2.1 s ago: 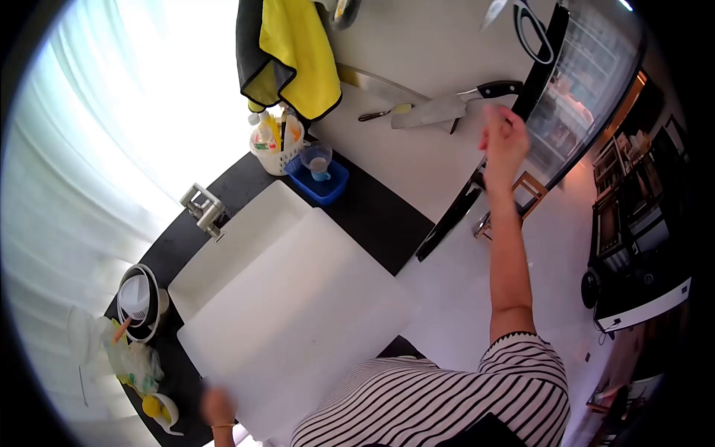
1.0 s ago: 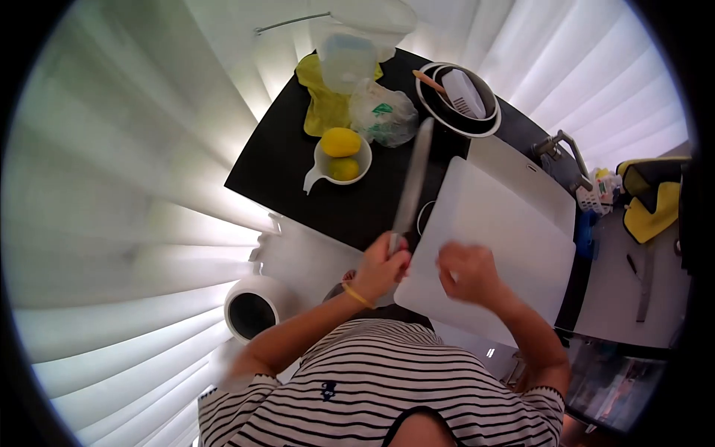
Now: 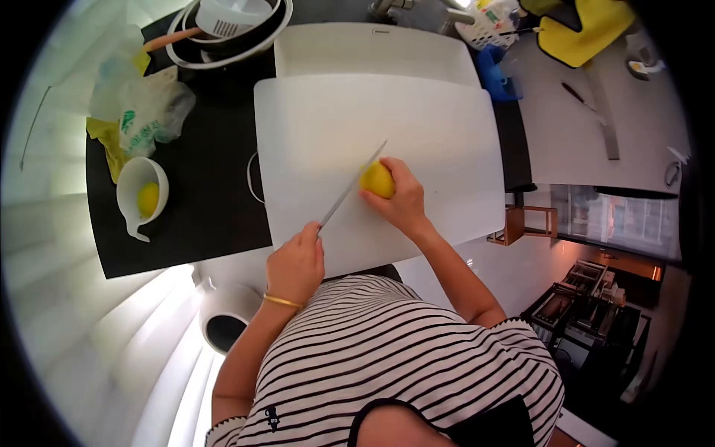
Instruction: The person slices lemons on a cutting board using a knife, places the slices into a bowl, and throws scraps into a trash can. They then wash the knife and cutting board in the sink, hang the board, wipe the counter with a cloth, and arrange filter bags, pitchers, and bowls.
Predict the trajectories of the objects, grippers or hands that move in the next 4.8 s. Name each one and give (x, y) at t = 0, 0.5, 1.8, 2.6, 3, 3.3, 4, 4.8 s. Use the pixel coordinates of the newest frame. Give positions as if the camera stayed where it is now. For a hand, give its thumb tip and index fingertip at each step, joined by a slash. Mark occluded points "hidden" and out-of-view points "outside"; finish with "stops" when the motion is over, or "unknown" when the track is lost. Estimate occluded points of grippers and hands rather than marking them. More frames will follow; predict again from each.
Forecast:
large kitchen knife: (347, 191) (353, 187) (363, 187) (363, 194) (383, 159) (382, 186) (374, 190) (388, 168)
left hand: (315, 243)/(313, 228) (323, 243)/(322, 227) (342, 232)/(339, 224) (332, 243)/(328, 237) (358, 202)/(354, 197) (344, 238)/(347, 224) (336, 247)/(336, 237) (355, 220)/(353, 211)
right hand: (366, 188)/(381, 162) (373, 178)/(386, 158) (395, 170)/(405, 157) (395, 175)/(396, 165) (394, 178)/(398, 166) stops

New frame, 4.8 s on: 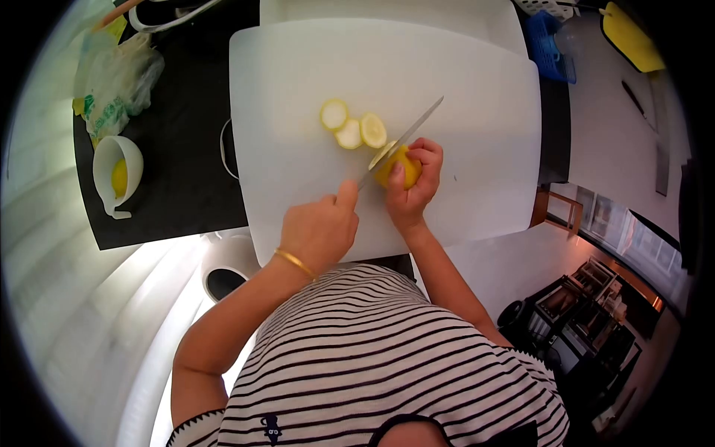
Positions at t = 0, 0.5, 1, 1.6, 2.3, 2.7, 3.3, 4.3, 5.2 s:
large kitchen knife: (395, 148) (382, 173) (400, 144) (398, 164) (397, 167) (398, 164) (402, 158) (411, 145) (393, 176)
left hand: (345, 210)/(343, 200) (327, 239)/(326, 230) (355, 206)/(352, 191) (343, 228)/(342, 218) (343, 231)/(342, 215) (349, 229)/(345, 215) (358, 225)/(353, 205) (377, 191)/(369, 174) (350, 241)/(349, 223)
right hand: (396, 163)/(409, 153) (394, 160)/(408, 154) (398, 160)/(413, 153) (402, 155)/(412, 155) (408, 155)/(416, 152) (408, 155)/(414, 153) (413, 154)/(420, 153) stops

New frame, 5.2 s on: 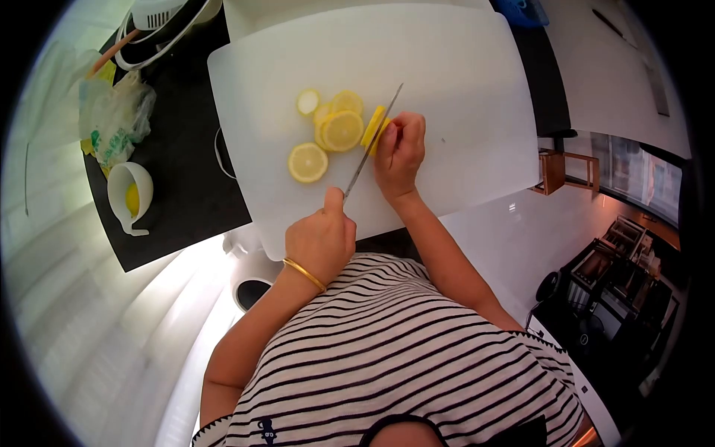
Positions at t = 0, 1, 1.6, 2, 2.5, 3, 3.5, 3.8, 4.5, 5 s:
large kitchen knife: (370, 148) (389, 123) (383, 143) (376, 156) (380, 149) (387, 140) (380, 146) (359, 140) (246, 171) (149, 259)
stack of yellow lemon slices: (341, 130) (341, 130) (341, 130) (341, 130) (341, 130) (341, 130) (341, 130) (341, 130) (350, 129) (139, 167)
left hand: (340, 217)/(336, 200) (369, 183)/(358, 161) (354, 211)/(349, 190) (351, 222)/(345, 206) (355, 220)/(347, 199) (368, 201)/(358, 178) (359, 206)/(350, 188) (337, 202)/(331, 181) (260, 232)/(250, 220) (187, 279)/(178, 275)
right hand: (390, 124)/(393, 126) (398, 125)/(398, 125) (402, 123)/(399, 127) (405, 121)/(400, 124) (405, 121)/(401, 123) (404, 127)/(404, 124) (403, 123)/(402, 122) (379, 140)/(393, 120) (344, 153)/(341, 116) (137, 197)/(112, 166)

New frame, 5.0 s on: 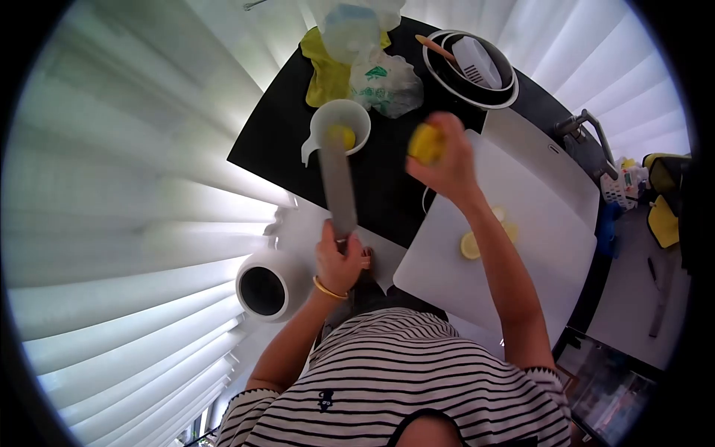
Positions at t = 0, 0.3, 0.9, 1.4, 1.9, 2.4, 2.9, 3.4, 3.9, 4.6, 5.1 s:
large kitchen knife: (338, 190) (278, 193) (274, 172) (316, 169) (494, 275) (489, 272) (509, 261) (506, 270) (497, 282) (508, 261) (515, 281)
green-yellow lemon: (343, 137) (343, 137) (402, 145) (477, 160) (512, 273) (511, 273) (510, 275) (509, 285) stops
stack of yellow lemon slices: (425, 144) (327, 107) (358, 123) stops
left hand: (356, 236)/(349, 226) (302, 237)/(293, 227) (292, 217)/(285, 212) (327, 226)/(320, 214) (454, 289)/(458, 282) (454, 292)/(456, 285) (480, 275)/(481, 268) (470, 294)/(471, 286) (456, 303)/(460, 297) (480, 282)/(483, 270) (472, 299)/(484, 289)
right hand: (416, 159)/(435, 127) (316, 115)/(331, 87) (345, 137)/(327, 131) (468, 188)/(481, 146) (508, 278)/(522, 269) (511, 276)/(523, 268) (511, 276)/(522, 271) (513, 280)/(520, 281) stops

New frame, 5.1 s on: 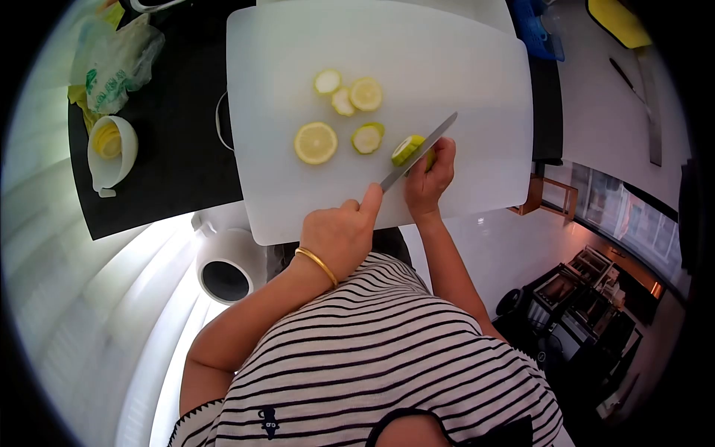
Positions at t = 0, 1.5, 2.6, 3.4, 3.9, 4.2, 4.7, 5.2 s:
large kitchen knife: (414, 156) (415, 135) (418, 137) (415, 164) (416, 143) (419, 141) (420, 149) (412, 162)
left hand: (361, 215)/(370, 192) (375, 182)/(375, 167) (380, 179)/(379, 165) (363, 225)/(366, 209) (379, 190)/(378, 170) (380, 186)/(381, 165) (372, 204)/(388, 171) (366, 213)/(372, 194)

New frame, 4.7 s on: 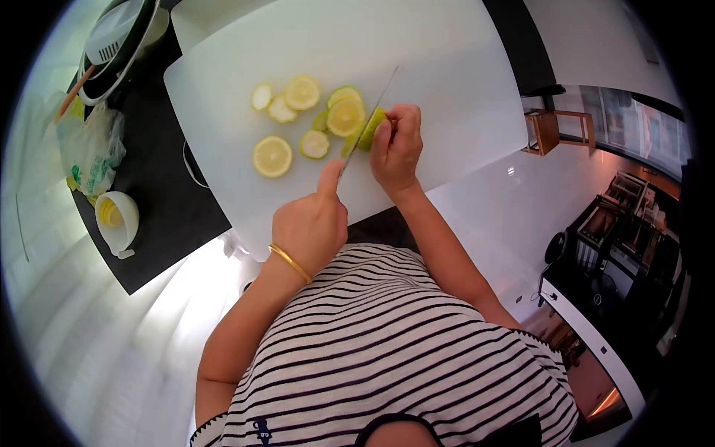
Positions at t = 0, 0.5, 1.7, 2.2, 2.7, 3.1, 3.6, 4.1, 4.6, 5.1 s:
large kitchen knife: (364, 129) (364, 143) (360, 133) (361, 144) (366, 147) (377, 124) (385, 111) (375, 125) (373, 146) (373, 144)
green-yellow lemon: (373, 130) (375, 129) (379, 131) (378, 128) (381, 126) (381, 124) (386, 126) stops
left hand: (333, 200)/(337, 163) (332, 210)/(330, 190) (341, 186)/(328, 133) (333, 209)/(333, 194) (337, 211)/(333, 198) (350, 191)/(342, 177) (363, 162)/(356, 146) (349, 192)/(346, 153) (343, 210)/(345, 178) (345, 211)/(345, 182)
right hand: (382, 121)/(387, 114) (383, 120)/(388, 114) (385, 125)/(390, 116) (385, 121)/(390, 115) (387, 118)/(389, 118) (390, 118)/(390, 116) (396, 123)/(398, 116) (387, 138)/(392, 119) stops

